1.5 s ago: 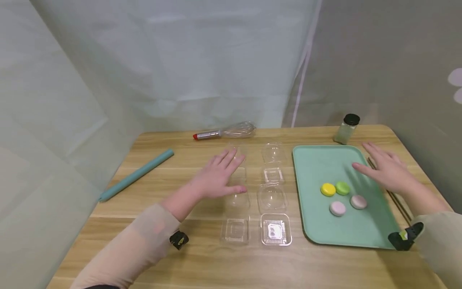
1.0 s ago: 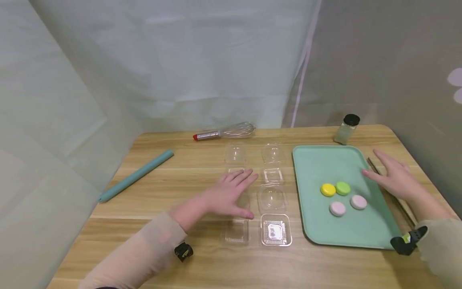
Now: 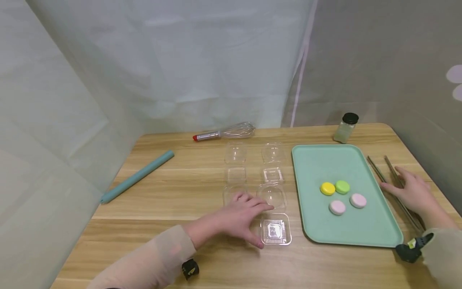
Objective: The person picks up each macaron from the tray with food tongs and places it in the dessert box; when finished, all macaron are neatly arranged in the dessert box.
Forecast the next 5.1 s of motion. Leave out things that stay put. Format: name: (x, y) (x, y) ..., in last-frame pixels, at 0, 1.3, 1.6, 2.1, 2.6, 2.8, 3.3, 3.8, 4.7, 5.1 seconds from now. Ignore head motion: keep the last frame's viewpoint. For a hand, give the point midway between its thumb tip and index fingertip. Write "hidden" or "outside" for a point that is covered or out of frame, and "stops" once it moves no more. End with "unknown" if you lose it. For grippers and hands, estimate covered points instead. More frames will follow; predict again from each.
metal food tongs: (399, 194) (399, 194) (399, 194) (400, 194) (404, 193) (404, 193) (402, 184) (398, 185) (406, 198) (411, 205)
right hand: (384, 173) (386, 178) (386, 178) (385, 178) (386, 179) (386, 178) (378, 173) (369, 177) (370, 195) (374, 203)

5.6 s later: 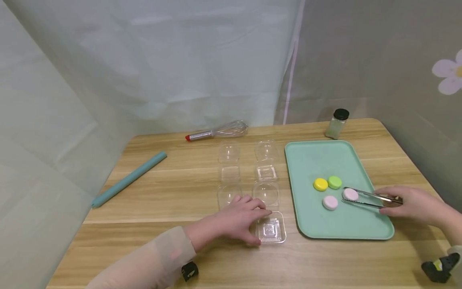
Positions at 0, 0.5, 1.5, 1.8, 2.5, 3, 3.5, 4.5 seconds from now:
metal food tongs: (404, 203) (403, 200) (343, 206) (335, 211) (326, 216) (326, 219) stops
pink macaron: (350, 194) (348, 192) (292, 210) (285, 217) (276, 225) (273, 227) stops
right hand: (369, 205) (368, 202) (312, 212) (304, 219) (293, 226) stops

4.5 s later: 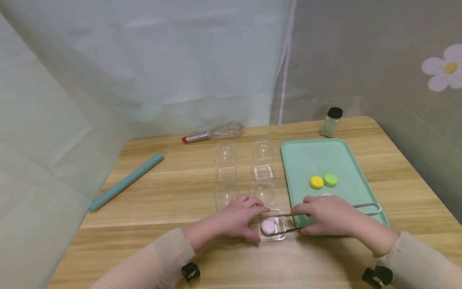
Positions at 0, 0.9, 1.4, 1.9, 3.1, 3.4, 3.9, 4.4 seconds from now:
metal food tongs: (325, 216) (342, 206) (355, 197) (375, 197) (383, 200) (381, 199) (369, 196) (332, 195)
pink macaron: (326, 195) (326, 195) (326, 195) (326, 195) (325, 199) (323, 198) (312, 196) (282, 200)
left hand: (258, 227) (236, 223) (224, 229) (222, 229) stops
right hand: (289, 225) (307, 210) (319, 199) (338, 199) (345, 205) (343, 204) (332, 200) (301, 201)

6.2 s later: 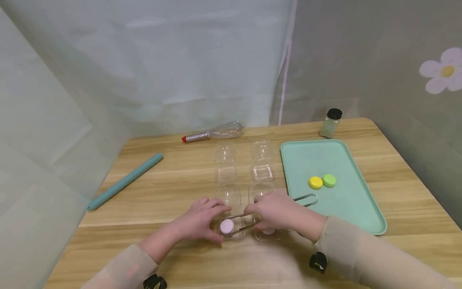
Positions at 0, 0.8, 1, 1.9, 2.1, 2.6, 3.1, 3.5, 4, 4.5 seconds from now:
metal food tongs: (271, 212) (274, 210) (274, 211) (287, 207) (295, 205) (318, 199) (337, 194) (345, 194) (357, 191) (368, 191)
left hand: (218, 227) (218, 226) (218, 226) (217, 226) (217, 226) (219, 221) (229, 205) (230, 188) (233, 175) (247, 166)
right hand: (242, 223) (243, 222) (243, 222) (257, 215) (265, 211) (285, 202) (304, 196) (312, 194) (322, 190) (334, 189)

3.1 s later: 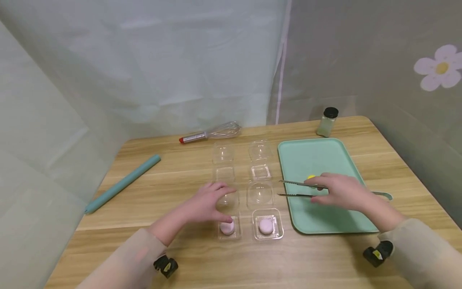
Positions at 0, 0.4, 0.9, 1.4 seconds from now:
metal food tongs: (335, 193) (343, 193) (354, 189) (365, 189)
left hand: (227, 205) (228, 189) (231, 175) (244, 166)
right hand: (302, 195) (310, 193) (320, 188) (331, 187)

